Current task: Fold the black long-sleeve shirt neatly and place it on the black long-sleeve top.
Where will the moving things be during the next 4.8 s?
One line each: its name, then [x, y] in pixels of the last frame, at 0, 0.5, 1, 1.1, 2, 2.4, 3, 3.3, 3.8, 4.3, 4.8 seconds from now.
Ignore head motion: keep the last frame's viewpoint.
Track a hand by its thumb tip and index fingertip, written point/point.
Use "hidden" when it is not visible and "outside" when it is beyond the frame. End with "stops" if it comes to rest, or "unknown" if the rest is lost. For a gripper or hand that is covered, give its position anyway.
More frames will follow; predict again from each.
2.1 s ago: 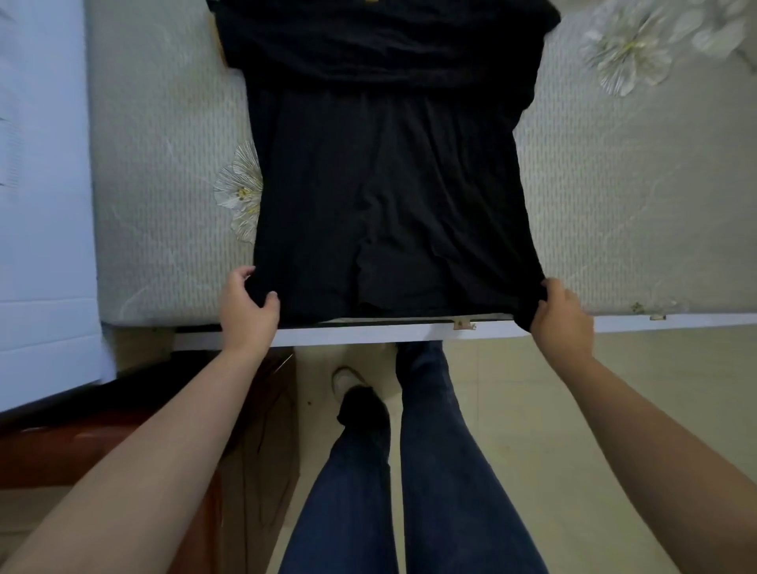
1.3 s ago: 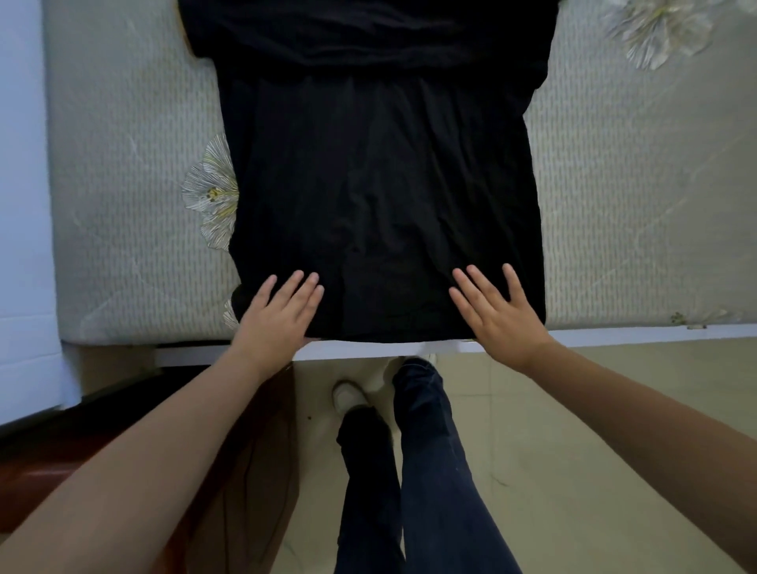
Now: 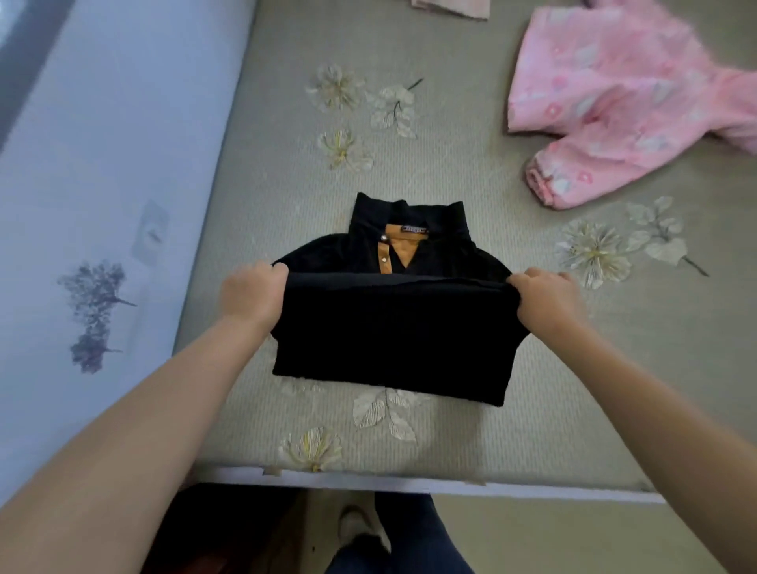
black long-sleeve shirt: [396, 308] [401, 271] [400, 269] [402, 272] [445, 304] [500, 301] [435, 303] [438, 294] [450, 296] [659, 353] hidden
left hand: [265, 280]/[270, 275] [319, 222]/[308, 197] [286, 301]/[282, 310] [279, 307]/[276, 318] [484, 258]/[508, 249] [531, 235]/[535, 230] [351, 277]/[383, 267] [360, 287]/[402, 281] [413, 287]/[422, 292] [637, 282]/[647, 285] unknown
right hand: [524, 294]/[510, 285] [479, 241]/[492, 210] [513, 312]/[508, 328] [523, 316]/[521, 334] [499, 331]/[502, 332] [616, 320]/[613, 310] [367, 391]/[389, 364] [375, 359]/[430, 333] [444, 390]/[463, 353] [723, 457]/outside unknown

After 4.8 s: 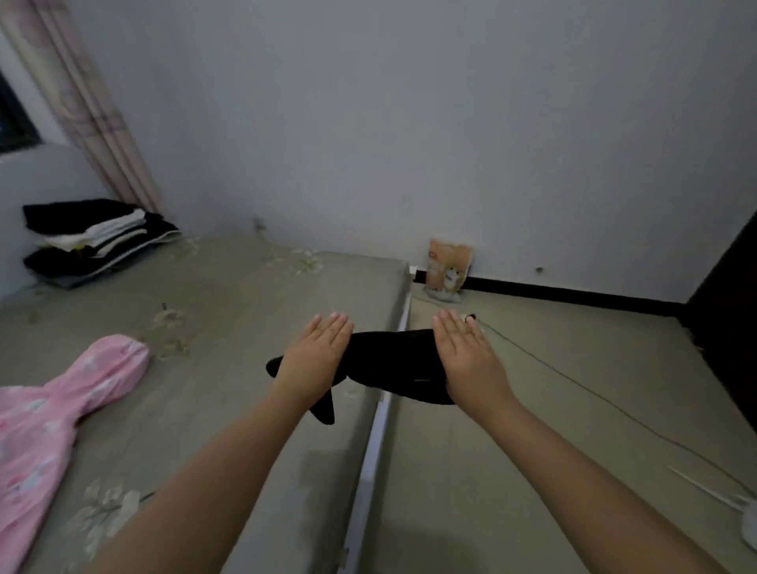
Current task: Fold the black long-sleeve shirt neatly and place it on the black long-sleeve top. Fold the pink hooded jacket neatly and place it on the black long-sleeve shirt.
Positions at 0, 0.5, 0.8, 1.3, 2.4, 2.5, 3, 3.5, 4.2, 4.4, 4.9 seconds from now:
black long-sleeve shirt: [388, 363] [469, 181] [486, 139] [426, 122] [243, 150] [224, 150] [137, 184] [41, 193] [70, 236] stops
left hand: [340, 347]/[351, 308] [440, 156]/[453, 134] [460, 118]/[472, 102] [410, 107]/[416, 93] [247, 121]/[239, 110] [232, 122]/[223, 112] [137, 152]/[126, 145] [26, 157]/[16, 152] [92, 221]/[76, 222] [120, 227]/[107, 232] [208, 279]/[209, 290]
right hand: [466, 386]/[449, 341] [521, 164]/[511, 133] [524, 122]/[519, 96] [460, 112]/[451, 97] [269, 113]/[257, 102] [252, 115]/[240, 102] [161, 142]/[142, 134] [71, 152]/[50, 142] [116, 211]/[97, 209] [113, 217]/[92, 218] [156, 273]/[139, 280]

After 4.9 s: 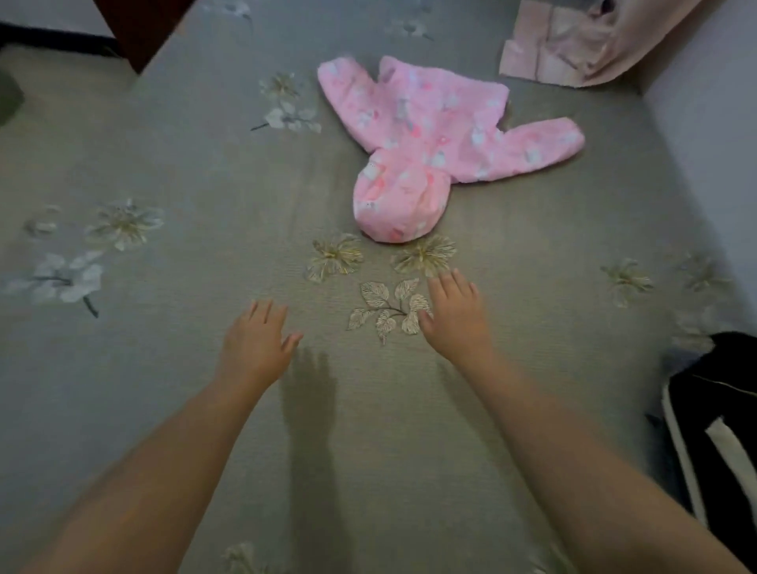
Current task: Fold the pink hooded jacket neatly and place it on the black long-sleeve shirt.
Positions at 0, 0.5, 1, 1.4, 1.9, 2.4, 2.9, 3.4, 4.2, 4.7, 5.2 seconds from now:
pink hooded jacket: [438, 130] [431, 147] [414, 174] [409, 296] [385, 514] [370, 536] [375, 545] hidden [235, 318] [268, 318] [257, 487]
left hand: [297, 329]/[281, 302] [325, 289]/[306, 271] [324, 292]/[306, 271] [350, 409]/[357, 390] [317, 416]/[338, 417] outside/[252, 560] [269, 573]/[237, 483] unknown
right hand: [418, 307]/[428, 271] [389, 243]/[396, 206] [399, 293]/[392, 277] [433, 461]/[426, 459] [548, 521]/[525, 514] outside [480, 558]/[488, 531] unknown

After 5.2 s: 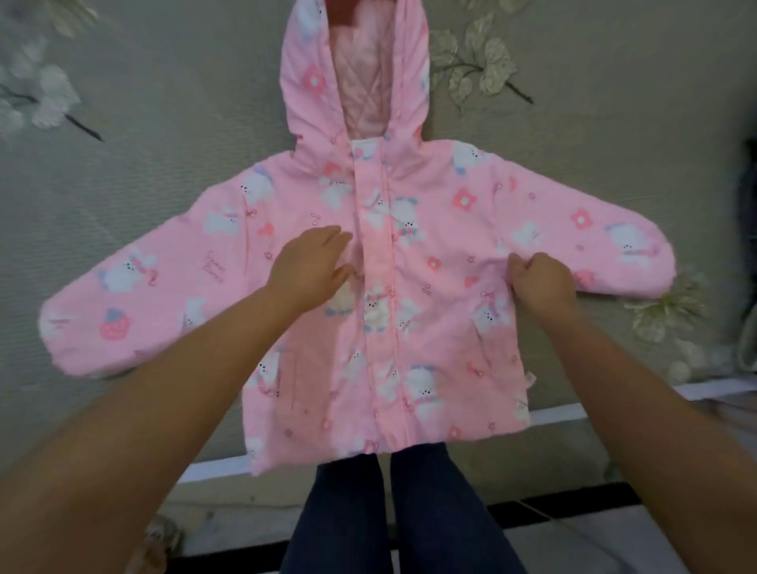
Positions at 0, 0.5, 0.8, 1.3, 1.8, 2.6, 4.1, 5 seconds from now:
pink hooded jacket: [376, 278] [381, 281] [346, 272] [367, 273] [381, 260] [387, 298] [400, 323] [601, 279]
left hand: [352, 262]/[346, 228] [370, 263]/[361, 227] [204, 329]/[196, 337] [223, 268]/[215, 256] [329, 222]/[328, 228] [261, 142]/[232, 119] [358, 406]/[377, 348] [502, 281]/[501, 259]
right hand: [513, 253]/[522, 277] [479, 233]/[479, 205] [402, 299]/[378, 278] [420, 287]/[410, 260] [491, 215]/[485, 211] [463, 240]/[433, 245] [436, 411]/[417, 367] [658, 350]/[632, 316]

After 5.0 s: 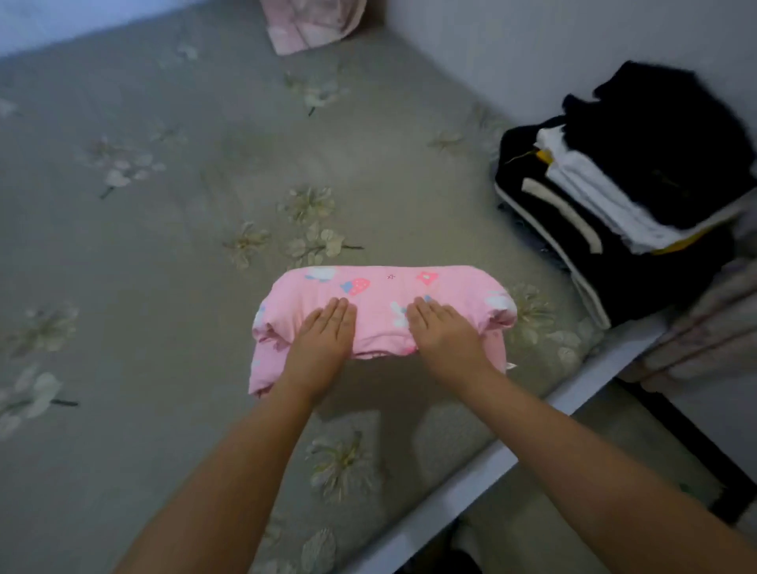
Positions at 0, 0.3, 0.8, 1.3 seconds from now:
pink hooded jacket: [384, 314] [622, 154] outside [692, 132]
left hand: [326, 342]/[332, 332] [558, 166]/[550, 170] outside/[749, 47] [626, 141]/[659, 111]
right hand: [424, 333]/[421, 325] [675, 222]/[668, 199] outside [675, 191]/[700, 141]

